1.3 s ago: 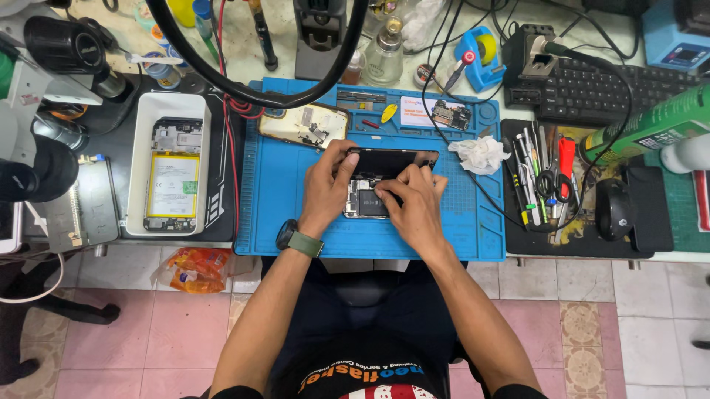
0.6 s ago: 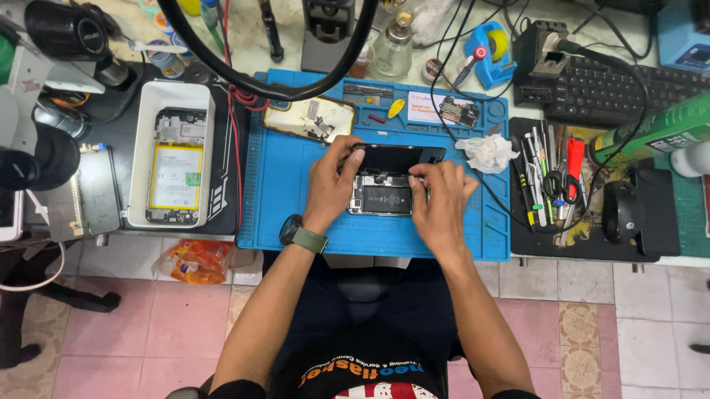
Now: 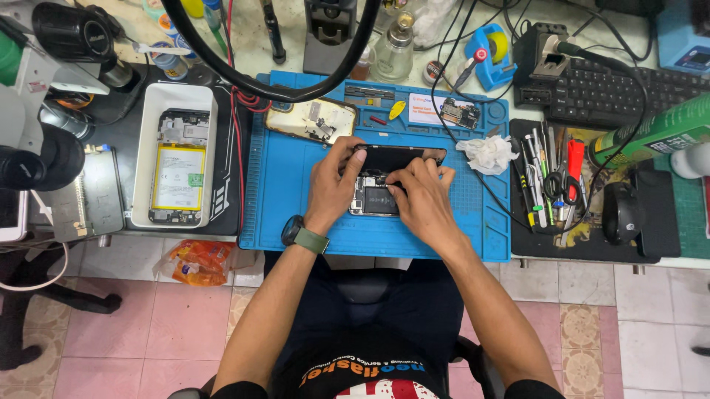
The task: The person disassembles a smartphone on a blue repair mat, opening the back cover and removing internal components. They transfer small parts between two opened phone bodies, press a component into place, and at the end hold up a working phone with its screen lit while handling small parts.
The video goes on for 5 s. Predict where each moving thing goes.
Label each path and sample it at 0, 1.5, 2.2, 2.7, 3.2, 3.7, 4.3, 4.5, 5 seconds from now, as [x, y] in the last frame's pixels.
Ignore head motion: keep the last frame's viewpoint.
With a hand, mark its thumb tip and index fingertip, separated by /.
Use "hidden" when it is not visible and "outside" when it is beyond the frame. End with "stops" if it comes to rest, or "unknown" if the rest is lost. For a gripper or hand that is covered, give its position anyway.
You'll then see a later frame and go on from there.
detached phone screen panel: [399, 157] [436, 173] [449, 187] [466, 181] [478, 180] [497, 165] [508, 152] [513, 153] [485, 179]
left hand: [362, 153]/[363, 145] [378, 160]/[377, 152] [385, 166]/[383, 157] [392, 165]/[391, 158] [398, 163]/[396, 154] [406, 156]/[402, 149] [412, 151]/[408, 144] [412, 152]/[408, 145] [396, 163]/[392, 156]
right hand: [390, 189]/[388, 183] [405, 194]/[404, 189] [415, 198]/[410, 194] [423, 198]/[418, 193] [431, 203]/[429, 197] [437, 199]/[433, 192] [436, 189]/[436, 184] [435, 190]/[436, 185] [421, 200]/[422, 197]

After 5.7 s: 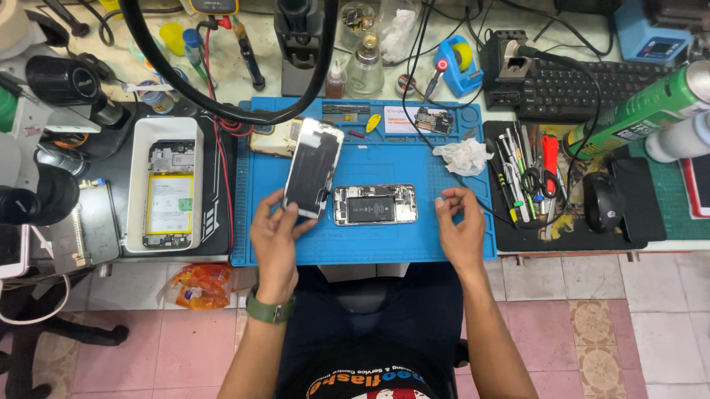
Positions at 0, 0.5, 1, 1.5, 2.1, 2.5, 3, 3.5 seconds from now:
detached phone screen panel: [313, 168] [292, 204] [307, 207] stops
opened phone body with black battery: [375, 205] [375, 205] [401, 202] [403, 206] [423, 289] [434, 295] [433, 297] [434, 304]
left hand: [291, 204]/[286, 191] [275, 237]/[262, 225] [380, 233]/[383, 178] [401, 204]/[391, 182] [397, 281]/[400, 253] [409, 283]/[413, 263] [410, 280]/[415, 266] [416, 282]/[422, 272]
right hand: [438, 201]/[443, 194] [440, 207]/[443, 204] [448, 207]/[450, 202] [422, 228]/[419, 208] [441, 314]/[441, 284] [453, 324]/[452, 293] [453, 328]/[451, 298] [460, 339]/[459, 308]

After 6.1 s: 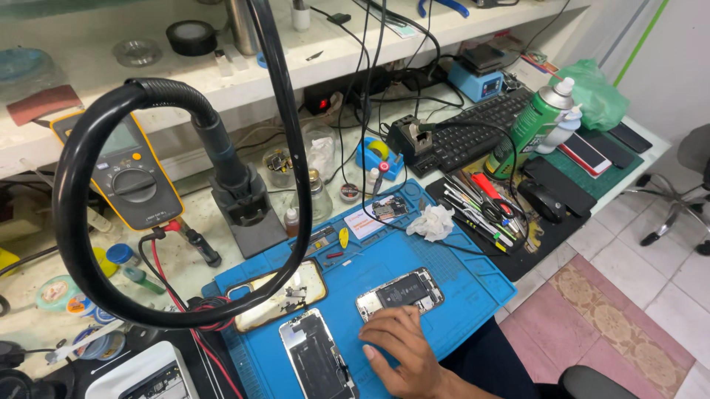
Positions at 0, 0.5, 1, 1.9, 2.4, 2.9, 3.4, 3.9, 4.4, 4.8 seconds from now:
crumpled used tissue wad: [432, 223] [432, 223] [432, 223] [432, 223] [432, 223] [432, 223] [496, 235] [437, 160] [374, 136] [374, 136]
larger white tissue sheet: hidden hidden hidden [449, 356] [451, 374] [506, 303] [470, 245] [439, 194] [472, 187] [497, 181]
tiny white tissue scrap: hidden hidden hidden hidden hidden [584, 304] [638, 197] [627, 210] [626, 216] [624, 216]
right hand: [365, 348]/[363, 337] [346, 333]/[346, 330] [445, 351]/[436, 347] [509, 323]/[485, 313] [539, 353]/[523, 339] [595, 304]/[584, 285] [647, 198]/[644, 191] [637, 208]/[625, 200] [634, 214]/[622, 205] [633, 213]/[624, 206]

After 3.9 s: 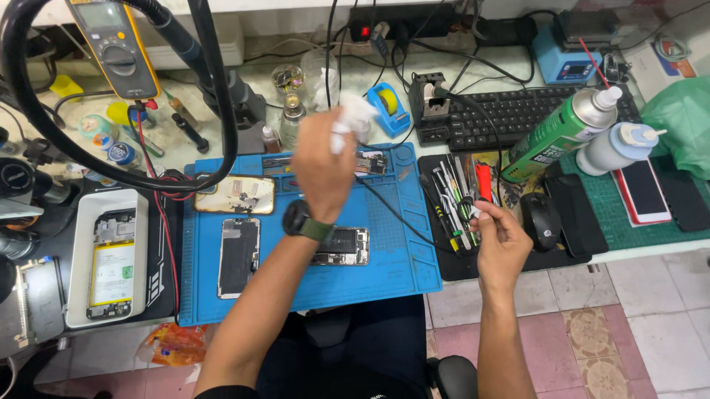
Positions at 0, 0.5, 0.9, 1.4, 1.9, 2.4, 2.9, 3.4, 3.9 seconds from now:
crumpled used tissue wad: [355, 111] [319, 72] stops
larger white tissue sheet: [338, 139] [371, 144] [398, 148] [431, 153] [404, 155] stops
tiny white tissue scrap: [475, 212] [474, 217] [469, 215] [454, 231] [364, 267] [285, 274] [281, 276] [278, 278] [275, 280]
thin dark tweezers: hidden hidden hidden hidden hidden hidden hidden [380, 228] [278, 280]
left hand: [350, 138]/[342, 118] [316, 43]/[315, 31] [316, 55]/[298, 25] [427, 195]/[435, 160] [353, 271]/[354, 259] [278, 274]/[271, 275] [239, 259]/[247, 269] [259, 259]/[274, 265] [260, 268]/[271, 296]
right hand: [483, 213]/[479, 203] [481, 218]/[477, 208] [476, 216]/[476, 208] [456, 236]/[455, 227] [377, 272]/[380, 260] [447, 204]/[454, 204] [442, 207]/[450, 204] [379, 223]/[381, 215] [288, 289]/[276, 270]

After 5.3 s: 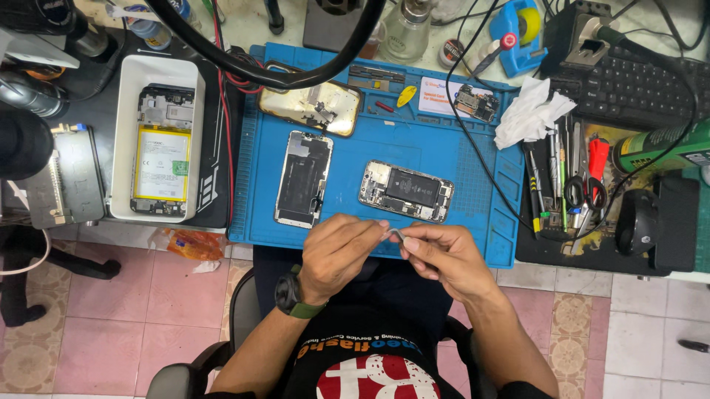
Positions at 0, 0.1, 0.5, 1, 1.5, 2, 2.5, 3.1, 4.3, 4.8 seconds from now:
tiny white tissue scrap: [392, 233] [392, 233] [397, 232] [395, 199] hidden hidden hidden hidden hidden hidden
thin dark tweezers: [404, 238] [404, 239] [412, 236] [427, 215] [406, 194] [404, 194] stops
left hand: [383, 235]/[383, 224] [382, 235]/[384, 225] [391, 243]/[390, 224] [382, 228]/[364, 161] [372, 215]/[367, 125] [371, 214]/[366, 127] [368, 214]/[364, 125] [368, 213]/[364, 127] [370, 213]/[367, 129] [371, 213]/[369, 131]
right hand: [410, 242]/[396, 237] [411, 242]/[398, 237] [416, 243]/[409, 235] [409, 212]/[407, 202] [390, 183]/[389, 172] [388, 186]/[386, 175] [386, 184]/[384, 173] [385, 184]/[382, 173] [384, 183]/[383, 174] [386, 178]/[385, 168]

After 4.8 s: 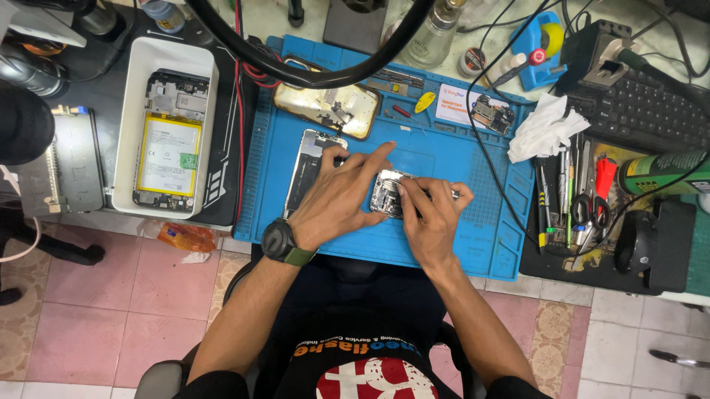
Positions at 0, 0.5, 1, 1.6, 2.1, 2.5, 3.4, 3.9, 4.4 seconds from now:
tiny white tissue scrap: hidden hidden hidden [391, 196] [389, 197] [388, 197] [410, 279] [509, 210] [504, 218]
thin dark tweezers: [415, 203] [416, 203] [416, 204] [412, 217] [412, 217] [411, 219] [422, 278] [517, 228] [514, 238]
left hand: [385, 223]/[391, 142] [386, 224]/[391, 143] [386, 222]/[391, 144] [386, 222]/[390, 145] [385, 223]/[388, 154] [385, 225]/[388, 157] [406, 285]/[404, 278] [408, 323]/[403, 320] [342, 265]/[340, 260]
right hand: [402, 189]/[402, 179] [401, 188]/[403, 180] [402, 188]/[403, 180] [399, 203]/[400, 196] [397, 205]/[398, 197] [396, 206]/[397, 199] [430, 281]/[430, 270] [510, 228]/[517, 217] [507, 239]/[509, 230]

